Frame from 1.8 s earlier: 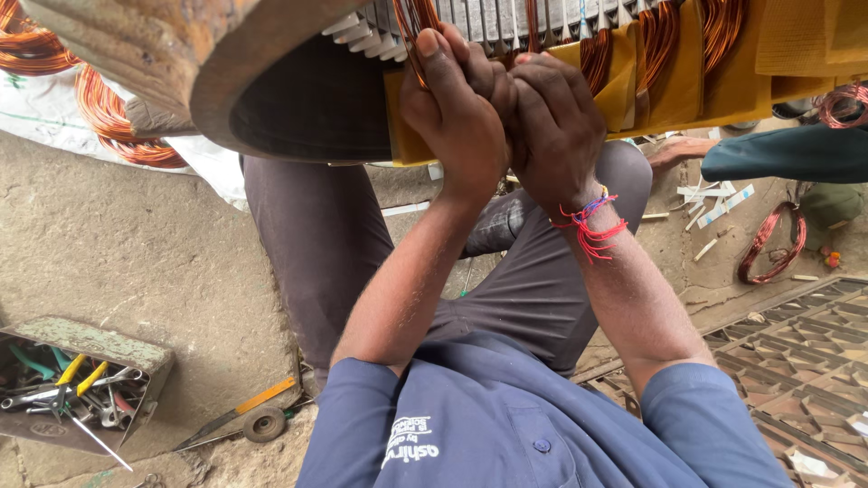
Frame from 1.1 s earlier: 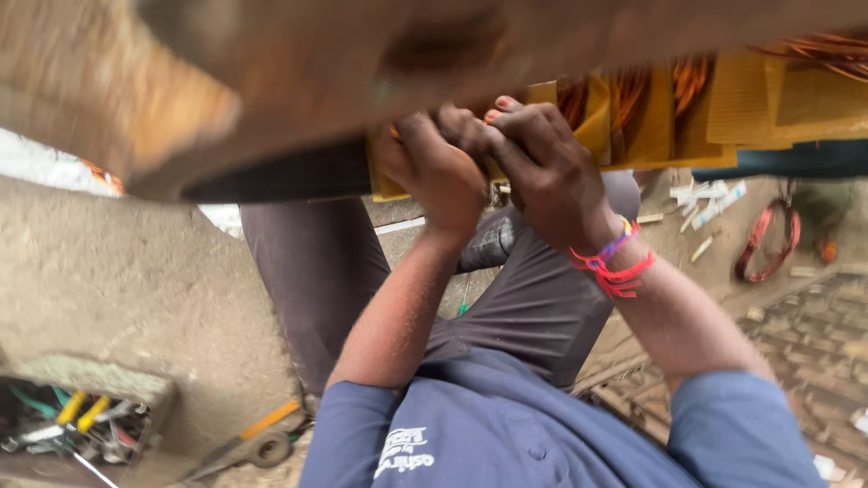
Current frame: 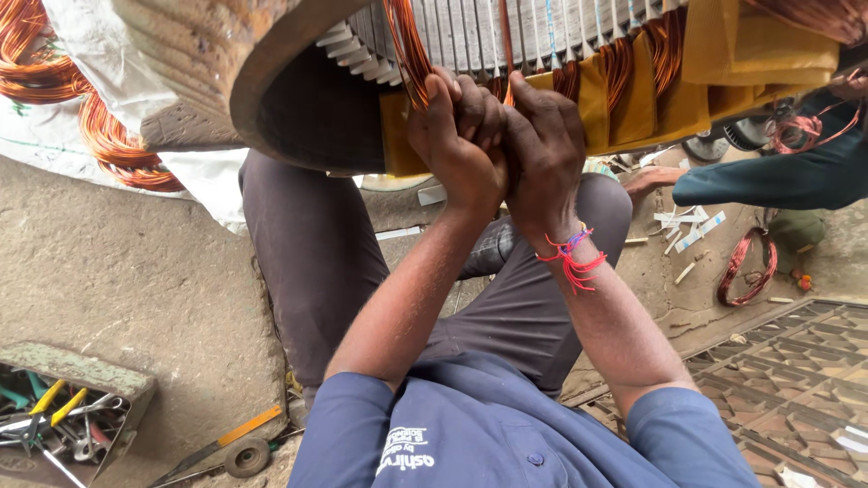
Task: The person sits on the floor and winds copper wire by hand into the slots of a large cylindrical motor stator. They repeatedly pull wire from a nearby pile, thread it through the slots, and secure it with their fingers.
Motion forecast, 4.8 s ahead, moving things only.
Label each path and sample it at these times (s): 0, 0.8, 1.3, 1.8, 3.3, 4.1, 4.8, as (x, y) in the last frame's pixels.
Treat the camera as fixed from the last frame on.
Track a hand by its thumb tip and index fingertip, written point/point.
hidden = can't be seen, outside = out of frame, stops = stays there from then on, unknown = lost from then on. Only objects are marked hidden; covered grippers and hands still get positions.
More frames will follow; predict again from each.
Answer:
copper wire coil: (414, 68) (414, 73) (415, 75) (413, 74) (417, 106) (413, 89) (408, 78)
left hand: (431, 79)/(455, 103) (430, 76)/(451, 112) (430, 79)/(452, 109) (428, 80)/(450, 116) (426, 101)/(453, 125) stops
right hand: (501, 131)/(504, 98) (497, 133)/(497, 102) (495, 131)/(501, 107) (494, 133)/(502, 109) (505, 149)/(500, 111) stops

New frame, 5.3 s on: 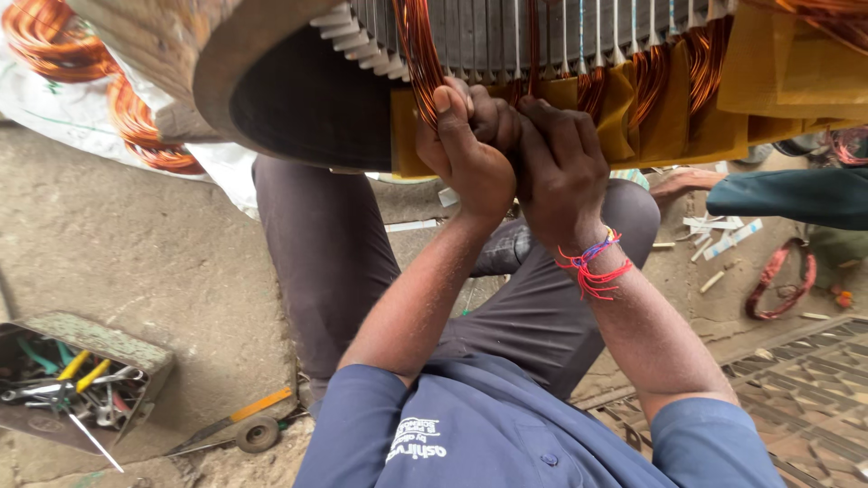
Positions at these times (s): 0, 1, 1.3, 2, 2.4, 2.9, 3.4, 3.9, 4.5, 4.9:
copper wire coil: (426, 75) (442, 98) (445, 99) (456, 102) (457, 102) (458, 105) (457, 107) (454, 109) (445, 111) (455, 105)
left hand: (442, 90)/(467, 124) (455, 104)/(460, 95) (456, 105)/(460, 98) (464, 117)/(471, 109) (470, 117)/(474, 110) (475, 118)/(475, 109) (470, 119)/(476, 113) (472, 118)/(478, 114) (472, 119)/(476, 112) (476, 123)/(482, 117)
right hand: (521, 145)/(521, 110) (488, 132)/(482, 86) (490, 161)/(491, 113) (525, 162)/(535, 124) (477, 166)/(524, 130) (496, 160)/(531, 124) (527, 189)/(533, 140) (495, 158)/(520, 108) (482, 161)/(502, 94) (487, 145)/(525, 82)

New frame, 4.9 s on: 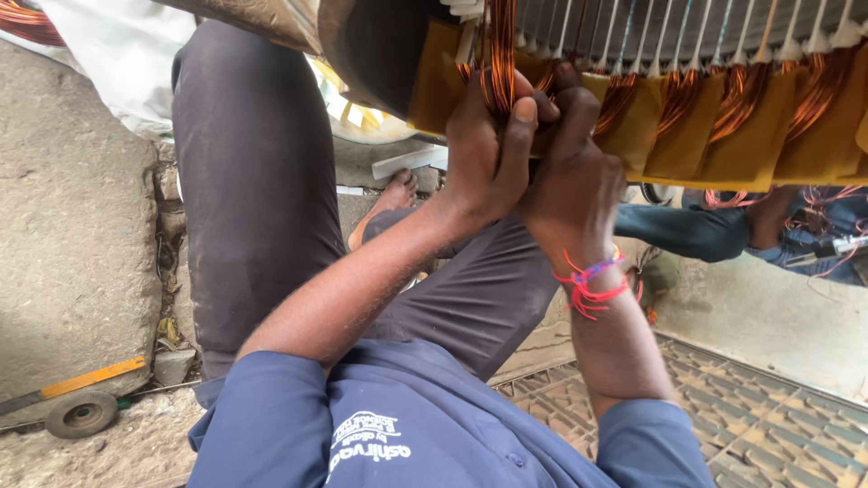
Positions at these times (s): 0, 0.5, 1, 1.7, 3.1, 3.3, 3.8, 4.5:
copper wire coil: (499, 73) (492, 70) (491, 74) (478, 82) (489, 82) stops
left hand: (525, 99)/(527, 94) (517, 99)/(520, 94) (517, 100)/(519, 98) (506, 99)/(511, 96) (511, 102)/(512, 97) (511, 101)/(511, 99) (511, 102)/(510, 95) (511, 105)/(513, 105)
right hand: (517, 126)/(576, 69) (499, 142)/(553, 94) (497, 135)/(550, 97) (494, 151)/(540, 99) (488, 142)/(542, 113) (490, 138)/(543, 111) (492, 138)/(541, 111) (487, 149)/(542, 118)

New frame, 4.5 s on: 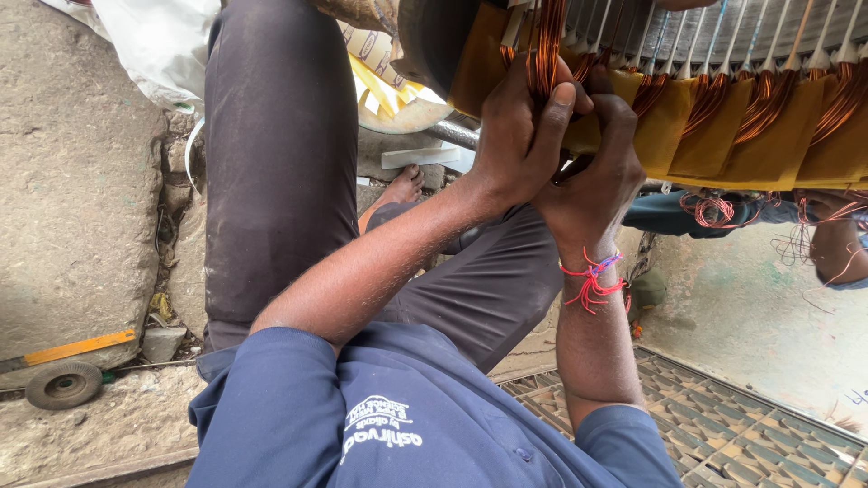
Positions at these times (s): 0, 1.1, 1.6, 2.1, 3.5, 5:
copper wire coil: (544, 62) (542, 60) (540, 63) (541, 68) (582, 17) (583, 14)
left hand: (566, 86)/(566, 88) (564, 84)/(566, 82) (564, 86)/(568, 85) (569, 90)/(568, 91) outside/(607, 58) (549, 23)/(564, 71)
right hand: (531, 131)/(592, 104) (577, 149)/(608, 108) (538, 131)/(603, 99) (541, 133)/(605, 102) (557, 174)/(618, 101) (586, 130)/(614, 88)

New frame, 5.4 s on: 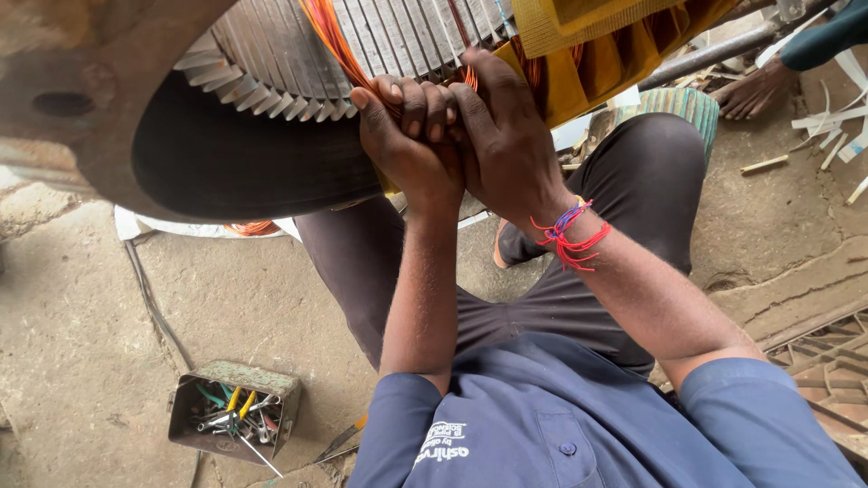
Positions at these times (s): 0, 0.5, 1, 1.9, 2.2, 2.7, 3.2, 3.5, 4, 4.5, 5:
right hand: (455, 125)/(457, 80) (464, 128)/(466, 85) (460, 138)/(463, 84) (454, 122)/(451, 83) (450, 123)/(449, 88) (444, 113)/(441, 82) (434, 116)/(439, 83) (433, 116)/(438, 83) (437, 117)/(442, 86) (436, 118)/(441, 87) (435, 123)/(445, 92)

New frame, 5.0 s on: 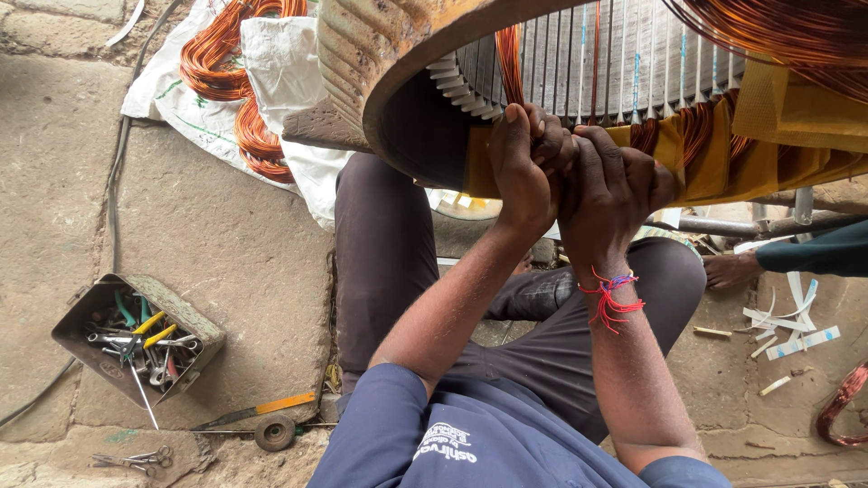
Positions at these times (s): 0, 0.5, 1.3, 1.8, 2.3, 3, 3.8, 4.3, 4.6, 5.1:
copper wire coil: (513, 83) (510, 87) (517, 80) (508, 75) (507, 81) (498, 100) (498, 101) (498, 101) (497, 104) (506, 98)
left hand: (508, 107)/(535, 134) (505, 111)/(533, 139) (511, 107)/(533, 142) (504, 97)/(523, 133) (501, 98)/(522, 134) (497, 123)/(514, 161) (501, 116)/(513, 146) (492, 118)/(521, 139) (495, 119)/(522, 139) (502, 120)/(530, 146)
right hand: (557, 158)/(577, 138) (558, 161)/(574, 145) (578, 168)/(588, 144) (566, 159)/(576, 139) (565, 156)/(576, 141) (562, 165)/(568, 155) (566, 177)/(572, 146) (563, 170)/(564, 137) (563, 172)/(566, 154) (553, 170)/(555, 157)

